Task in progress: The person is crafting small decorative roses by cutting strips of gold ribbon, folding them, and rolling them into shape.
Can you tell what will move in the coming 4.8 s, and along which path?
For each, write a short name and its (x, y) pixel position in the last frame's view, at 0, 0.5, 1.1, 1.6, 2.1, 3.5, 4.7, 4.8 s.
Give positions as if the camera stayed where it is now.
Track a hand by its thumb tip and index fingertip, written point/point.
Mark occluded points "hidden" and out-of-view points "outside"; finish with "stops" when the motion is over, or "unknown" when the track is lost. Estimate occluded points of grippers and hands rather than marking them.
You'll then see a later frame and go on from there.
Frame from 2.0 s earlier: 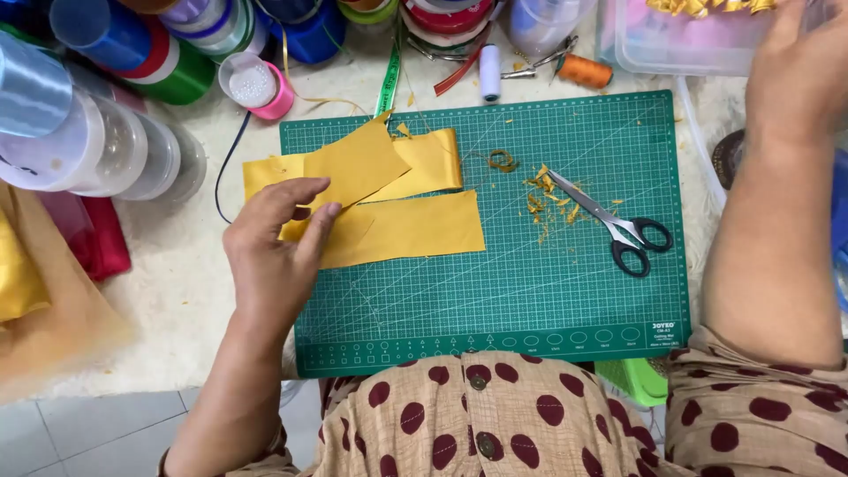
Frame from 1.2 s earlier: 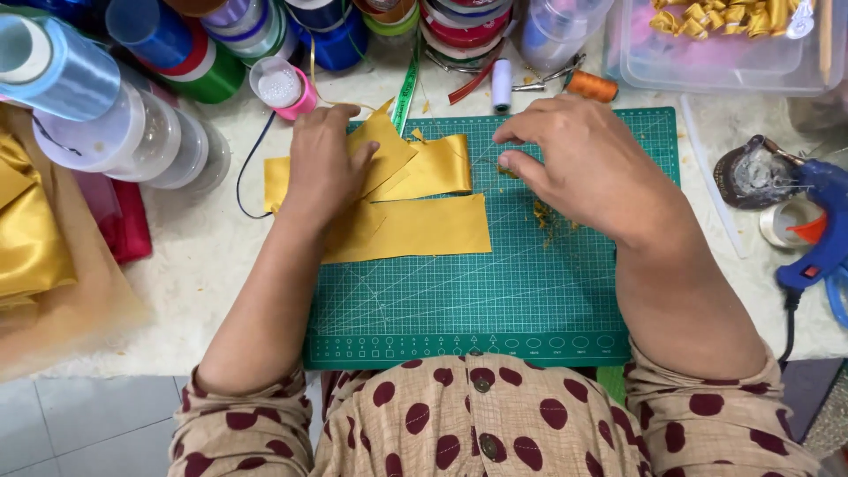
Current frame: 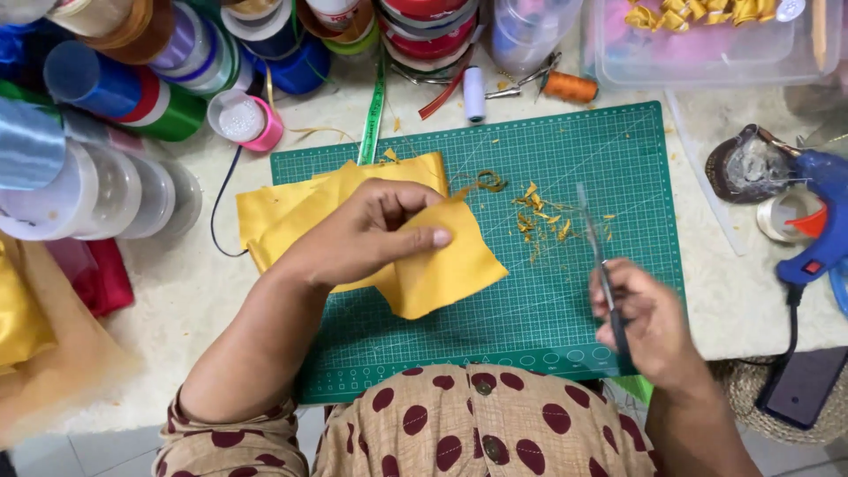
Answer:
short gold satin ribbon strip: (440, 262) (484, 280) (484, 275) (496, 252) (502, 246) (502, 202) (431, 144) (425, 132)
black-handled scissors: (604, 281) (548, 303) (547, 296) (572, 290) (561, 304) (632, 320) stops
left hand: (448, 236)/(451, 240) (498, 250)/(498, 263) (492, 237)/(489, 266) (500, 219)/(458, 242) (496, 213)/(455, 236) (533, 185)/(500, 173) (433, 135)/(437, 96) (431, 122)/(438, 84)
right hand: (594, 325)/(593, 298) (536, 354)/(539, 326) (528, 341)/(549, 336) (575, 347)/(562, 338) (575, 363)/(561, 352) (533, 158)/(534, 145) (463, 101)/(478, 74) (466, 82)/(480, 61)

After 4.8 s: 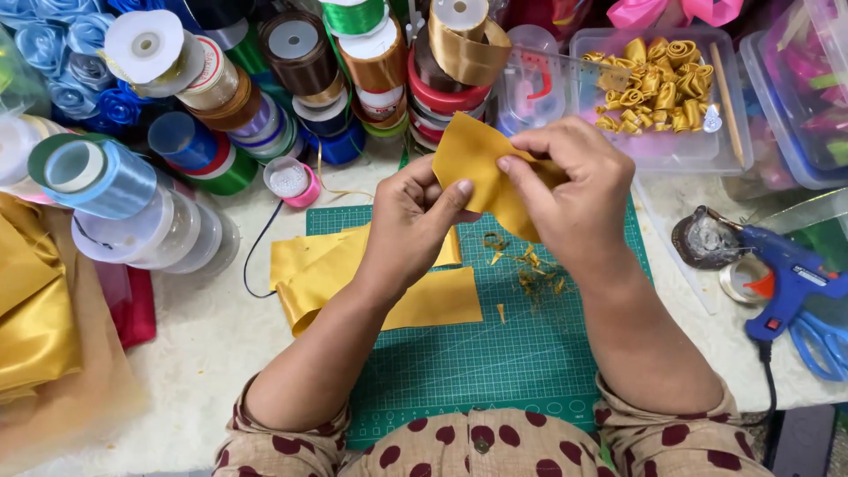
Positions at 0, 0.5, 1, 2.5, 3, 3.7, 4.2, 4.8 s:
short gold satin ribbon strip: (485, 172) (451, 169) (441, 158) (519, 216) (529, 220) (525, 211) (517, 204) (521, 199)
left hand: (467, 182)/(472, 157) (437, 150)/(453, 121) (446, 166)/(443, 114) (469, 185)/(484, 172) (474, 182)/(484, 165) (480, 188)/(479, 176) (473, 181)/(476, 168) (481, 183)/(490, 183)
right hand: (497, 155)/(508, 140) (480, 167)/(465, 164) (472, 183)/(460, 161) (492, 175)/(485, 175) (498, 176)/(490, 172) (495, 176)/(492, 167) (490, 170)/(492, 185) (492, 174)/(485, 174)

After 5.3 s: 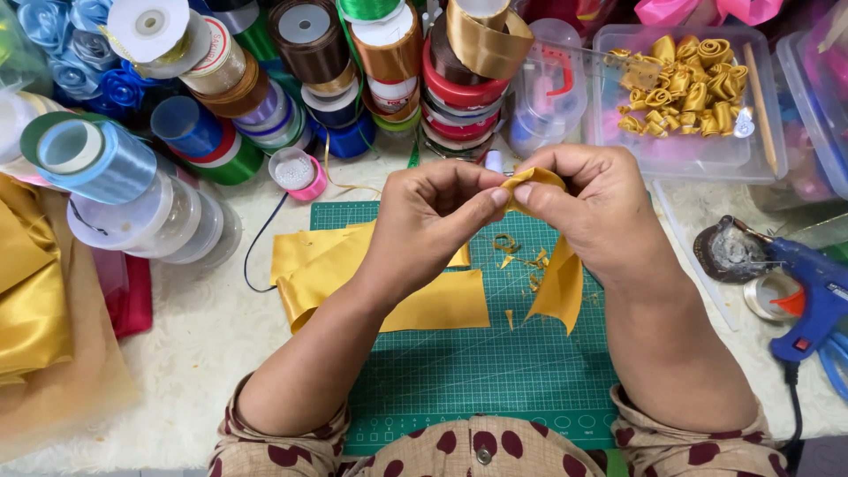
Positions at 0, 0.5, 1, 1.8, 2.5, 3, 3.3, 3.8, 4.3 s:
short gold satin ribbon strip: (541, 188) (522, 179) (528, 173) (524, 199) (525, 192) (524, 193) (522, 210) (516, 193) (517, 170)
left hand: (506, 195)/(508, 183) (482, 173)/(480, 179) (498, 179)/(493, 184) (484, 177)/(480, 178) (493, 173)/(490, 183) (487, 192)/(491, 183) (474, 188)/(479, 189) (467, 177)/(465, 180) (473, 167)/(470, 173)
right hand: (510, 191)/(500, 185) (496, 183)/(492, 190) (505, 176)/(497, 183) (502, 185)/(497, 188) (506, 175)/(501, 182) (505, 186)/(498, 185) (502, 181)/(490, 185) (492, 186)/(491, 188) (491, 172)/(489, 174)

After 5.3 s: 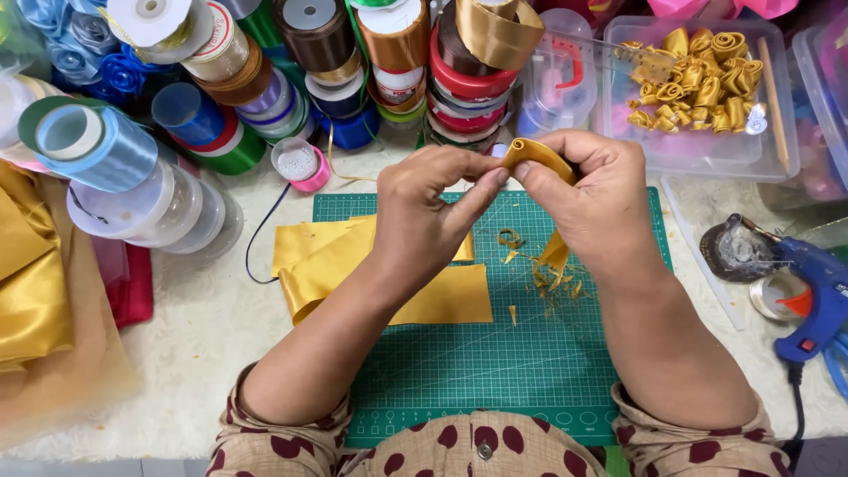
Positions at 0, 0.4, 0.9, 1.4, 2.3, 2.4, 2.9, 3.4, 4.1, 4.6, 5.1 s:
short gold satin ribbon strip: (543, 162) (541, 168) (545, 169) (533, 170) (540, 164) (543, 165) (545, 167) (541, 171) (527, 175) (538, 165) (556, 158)
left hand: (501, 168)/(502, 163) (497, 166)/(493, 169) (497, 172)/(503, 170) (488, 174)/(489, 173) (502, 165)/(501, 168) (506, 167)/(504, 168) (505, 185)/(502, 178) (502, 183)/(501, 180) (487, 167)/(477, 175) (504, 183)/(500, 167) (519, 184)/(514, 174)
right hand: (515, 160)/(509, 158) (516, 167)/(507, 167) (517, 165)/(511, 166) (505, 175)/(505, 178) (511, 161)/(513, 171) (517, 157)/(516, 167) (516, 173)/(518, 160) (515, 170)/(521, 125) (511, 170)/(504, 159) (509, 169)/(515, 161) (536, 159)/(533, 165)

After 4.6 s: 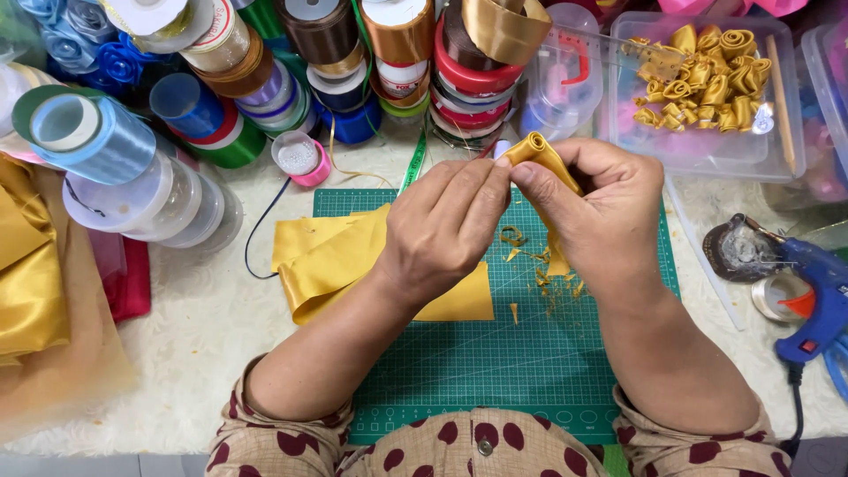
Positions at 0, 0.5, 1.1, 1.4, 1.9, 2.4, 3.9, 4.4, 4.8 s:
short gold satin ribbon strip: (543, 162) (562, 155) (544, 163) (543, 163) (533, 177) (535, 167) (540, 166) (533, 167) (529, 162)
left hand: (509, 179)/(505, 164) (524, 181)/(519, 170) (508, 176)/(506, 183) (508, 177)/(508, 180) (485, 159)/(481, 165) (500, 163)/(494, 169) (509, 178)/(501, 189) (499, 170)/(492, 180) (487, 161)/(480, 167)
right hand: (513, 166)/(519, 158) (541, 155)/(537, 162) (520, 163)/(541, 104) (519, 162)/(525, 118) (527, 163)/(518, 168) (520, 162)/(522, 177) (516, 169)/(533, 120) (518, 172)/(517, 123) (528, 160)/(523, 172)

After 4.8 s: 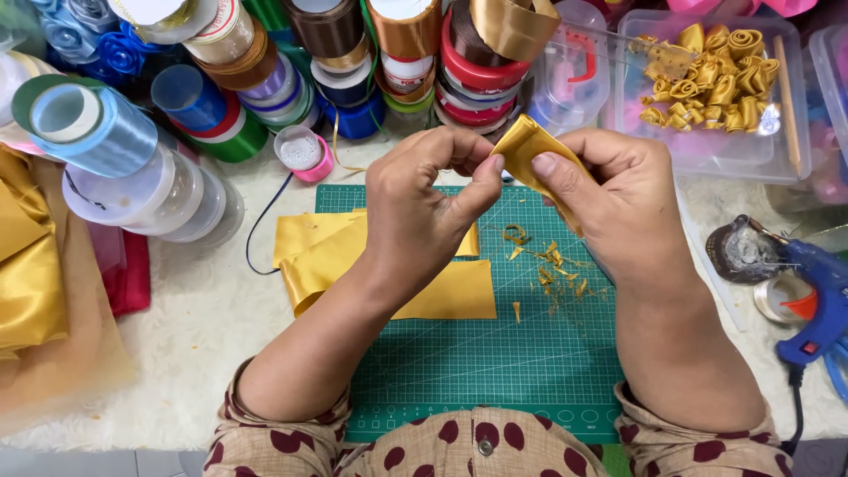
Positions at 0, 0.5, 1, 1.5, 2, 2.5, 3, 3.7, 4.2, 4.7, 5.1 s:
short gold satin ribbon strip: (538, 159) (542, 159) (559, 157) (562, 161) (559, 160) (553, 162) (540, 160) (549, 159) (567, 155) (557, 162) (554, 166)
left hand: (496, 158)/(489, 164) (512, 164)/(498, 167) (522, 171)/(523, 162) (530, 183)/(529, 184) (519, 177)/(518, 188) (517, 180)/(524, 172) (501, 157)/(504, 156) (512, 163)/(514, 144) (538, 180)/(528, 160) (519, 176)/(522, 172) (517, 178)/(521, 167)
right hand: (536, 157)/(530, 169) (524, 165)/(522, 169) (536, 151)/(540, 174) (541, 167)/(536, 171) (534, 163)/(556, 128) (530, 162)/(547, 121) (535, 165)/(525, 135) (531, 162)/(529, 160) (549, 153)/(546, 165) (533, 164)/(555, 129) (530, 167)/(546, 125)

